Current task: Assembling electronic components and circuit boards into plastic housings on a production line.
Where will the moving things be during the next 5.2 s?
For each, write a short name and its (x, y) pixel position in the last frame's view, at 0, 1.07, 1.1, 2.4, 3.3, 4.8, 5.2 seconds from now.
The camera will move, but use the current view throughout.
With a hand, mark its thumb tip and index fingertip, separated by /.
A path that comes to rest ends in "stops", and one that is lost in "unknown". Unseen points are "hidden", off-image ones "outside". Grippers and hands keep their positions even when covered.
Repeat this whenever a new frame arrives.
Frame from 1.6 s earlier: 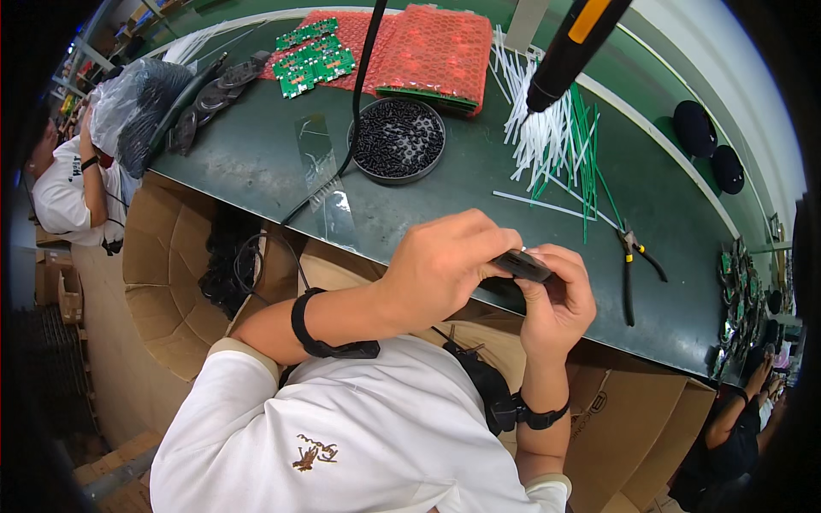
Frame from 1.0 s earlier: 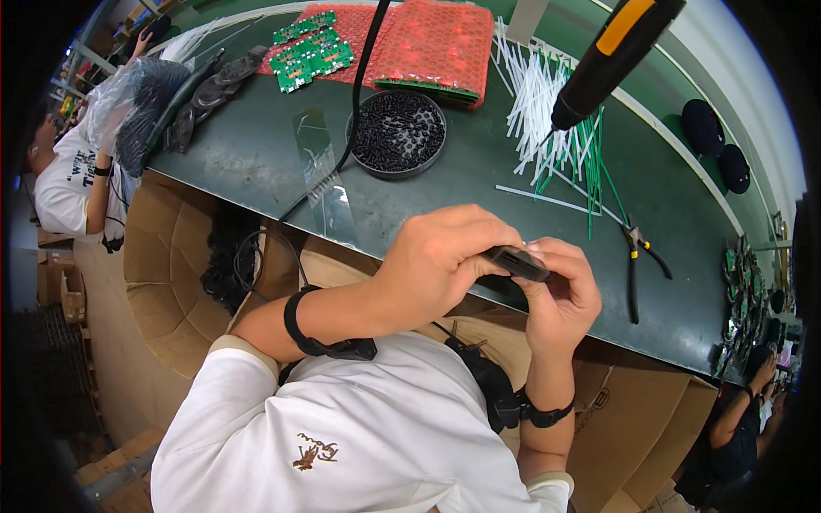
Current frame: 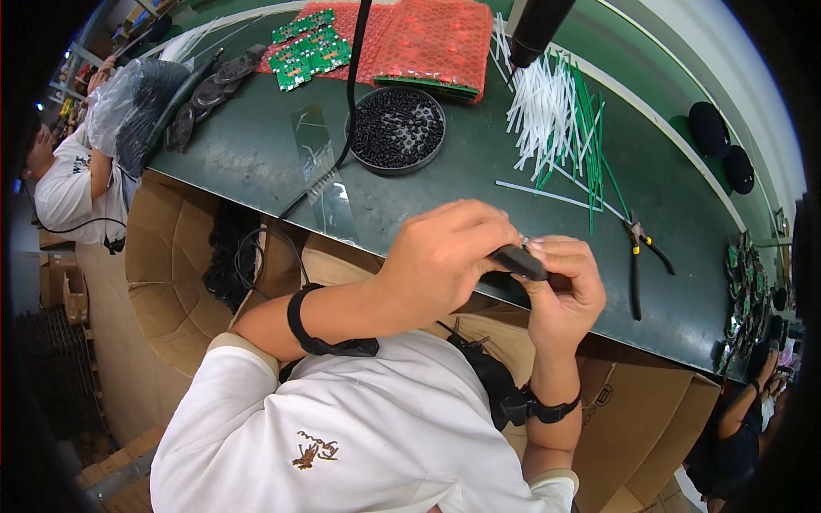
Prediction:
round black housing with green circuit board: (518, 263) (504, 248) (504, 249) (497, 255) stops
black and orange electric screwdriver: (541, 21) (541, 21) (541, 21) (675, 138) (682, 183) (674, 202) (674, 200)
left hand: (483, 251)/(507, 232) (473, 314)/(497, 266) (474, 313)/(497, 267) (426, 122)/(418, 116) (413, 148)/(413, 138) (494, 238)/(501, 212) (496, 242)/(499, 214)
right hand: (518, 263)/(538, 255) (514, 275)/(525, 247) (514, 275)/(525, 247) (622, 132)/(617, 102) (619, 149)/(635, 127) (590, 157)/(623, 124) (590, 157)/(620, 126)

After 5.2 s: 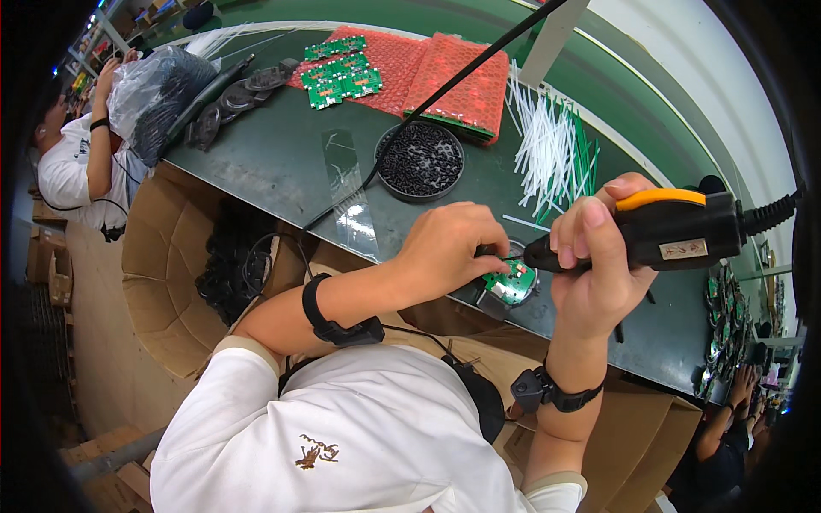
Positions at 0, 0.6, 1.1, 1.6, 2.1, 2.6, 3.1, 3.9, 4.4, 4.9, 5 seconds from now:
round black housing with green circuit board: (509, 278) (510, 277) (510, 276) (510, 275) (511, 275) (509, 276) (509, 275) (523, 294) (722, 300) hidden hidden
black and orange electric screwdriver: (650, 233) (635, 216) (632, 215) (629, 213) (618, 206) (607, 220) (638, 107) stops
left hand: (498, 268)/(502, 244) (500, 279)/(506, 250) (499, 279)/(505, 249) (500, 279)/(506, 251) (500, 279)/(505, 252) (501, 280)/(506, 249) (496, 274)/(506, 240) (498, 284)/(514, 249) (436, 262)/(443, 254) (455, 271)/(457, 262) (442, 263)/(444, 254)
right hand: (588, 200)/(612, 176) (573, 185)/(595, 169) (574, 184)/(597, 171) (574, 186)/(595, 170) (554, 190)/(584, 175) (544, 201)/(573, 189) (561, 231)/(586, 208) (547, 286)/(546, 274) (722, 313)/(719, 313) (718, 300)/(717, 301) (709, 291)/(709, 287)

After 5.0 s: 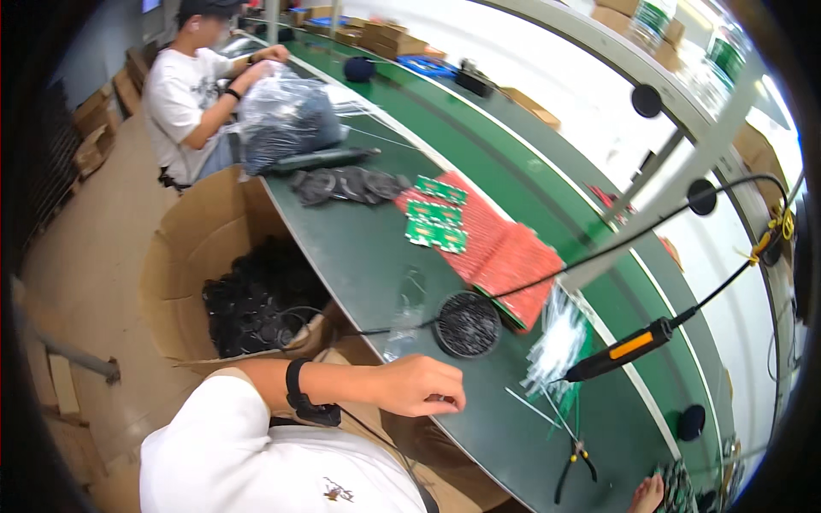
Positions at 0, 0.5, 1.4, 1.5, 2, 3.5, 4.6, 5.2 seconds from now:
round black plastic housing: hidden (391, 185) (482, 418) stops
green circuit board: (449, 239) (449, 239) (449, 239) (452, 238) (485, 353) outside (495, 459) (460, 448)
green circuit board: (422, 232) (422, 232) (422, 232) (428, 231) (439, 337) (413, 231) stops
left hand: (452, 404)/(456, 398) (387, 195)/(380, 181) (430, 237)/(429, 215) (420, 232)/(421, 209) (438, 339)/(452, 325) (471, 283)/(570, 163) (486, 451)/(498, 440) (459, 447)/(473, 438)
right hand: (653, 479)/(655, 475) (564, 474)/(565, 471) (504, 433)/(522, 415) (507, 432)/(524, 415) (496, 428)/(518, 409) outside (507, 468)/(517, 452) (468, 457)/(485, 434)

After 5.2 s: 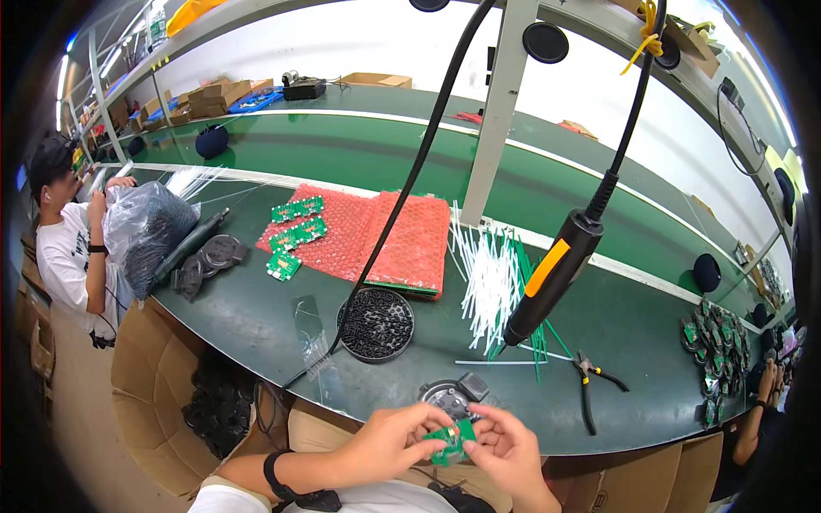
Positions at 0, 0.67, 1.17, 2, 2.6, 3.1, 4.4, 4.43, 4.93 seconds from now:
round black plastic housing: (449, 400) (474, 392) (468, 406) (473, 422) (468, 428) (465, 432) (453, 410) stops
green circuit board: (452, 442) (514, 415) (478, 407) hidden hidden hidden (452, 396) (451, 395) (452, 411)
left hand: (443, 445)/(453, 428) (447, 423)/(454, 390) (438, 444)/(446, 424) (453, 444)/(468, 406) (444, 433)/(466, 410) (447, 434)/(465, 413) (441, 432)/(454, 409) (438, 427)/(453, 406) (443, 463)/(454, 427)
right hand: (464, 447)/(468, 415) (521, 427)/(533, 409) (493, 412)/(494, 396) (478, 432)/(479, 411) (474, 433)/(475, 415) (473, 434)/(472, 422) (474, 425)/(468, 411) (476, 423)/(468, 408) (472, 429)/(473, 405)

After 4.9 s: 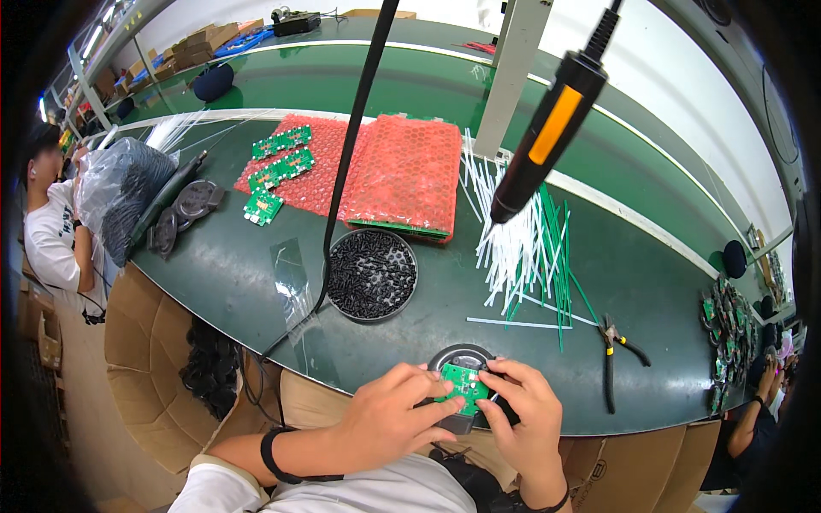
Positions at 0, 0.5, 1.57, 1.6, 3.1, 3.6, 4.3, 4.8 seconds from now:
black and orange electric screwdriver: (548, 135) (548, 135) (547, 151) (566, 170) (600, 347) (591, 342) (589, 339) (579, 354)
round black plastic housing: (462, 381) (462, 386) (472, 361) (472, 361) (459, 398) stops
green circuit board: (462, 387) (462, 390) (472, 366) (472, 366) (458, 404) (463, 398) stops
left hand: (448, 442)/(462, 402) (408, 361)/(412, 337) (363, 291)/(362, 280) (364, 293)/(364, 280) (461, 380)/(467, 363) (457, 387)/(473, 355) stops
right hand: (483, 402)/(485, 376) (483, 409)/(490, 380) (474, 182)/(495, 127) (486, 190)/(505, 136) (515, 342)/(548, 317) (503, 333)/(533, 311) (494, 328)/(527, 311) (479, 337)/(515, 315)

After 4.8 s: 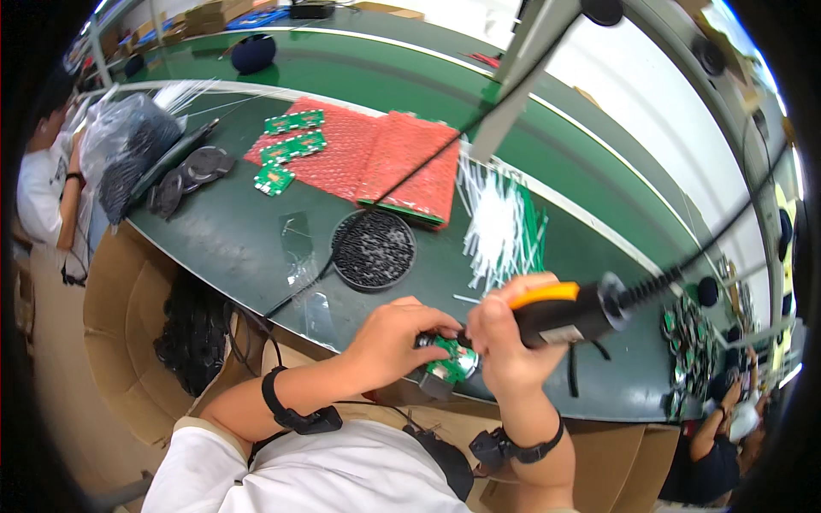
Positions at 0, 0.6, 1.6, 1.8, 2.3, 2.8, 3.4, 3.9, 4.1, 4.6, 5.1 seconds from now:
black and orange electric screwdriver: (554, 314) (567, 192) stops
round black plastic housing: (448, 362) (448, 353) (448, 353) (448, 353) (448, 353) (448, 353) (448, 353) (448, 353) (450, 357) (606, 339) hidden
green circuit board: (449, 360) (449, 356) (449, 356) (449, 356) (449, 356) (449, 356) (449, 356) (449, 356) (448, 360) (608, 340) hidden
left hand: (442, 360)/(456, 330) (413, 439)/(429, 442) outside/(465, 510) (418, 500)/(449, 503) outside outside outside (446, 445)/(486, 416) (414, 385)/(441, 347) (415, 371)/(437, 345) (413, 351)/(422, 344)
right hand: (476, 299)/(503, 285) outside outside/(667, 512) outside outside outside (582, 349)/(590, 362) (487, 369)/(497, 350) (478, 376)/(488, 354) (616, 355)/(616, 352) (682, 369)/(681, 369)

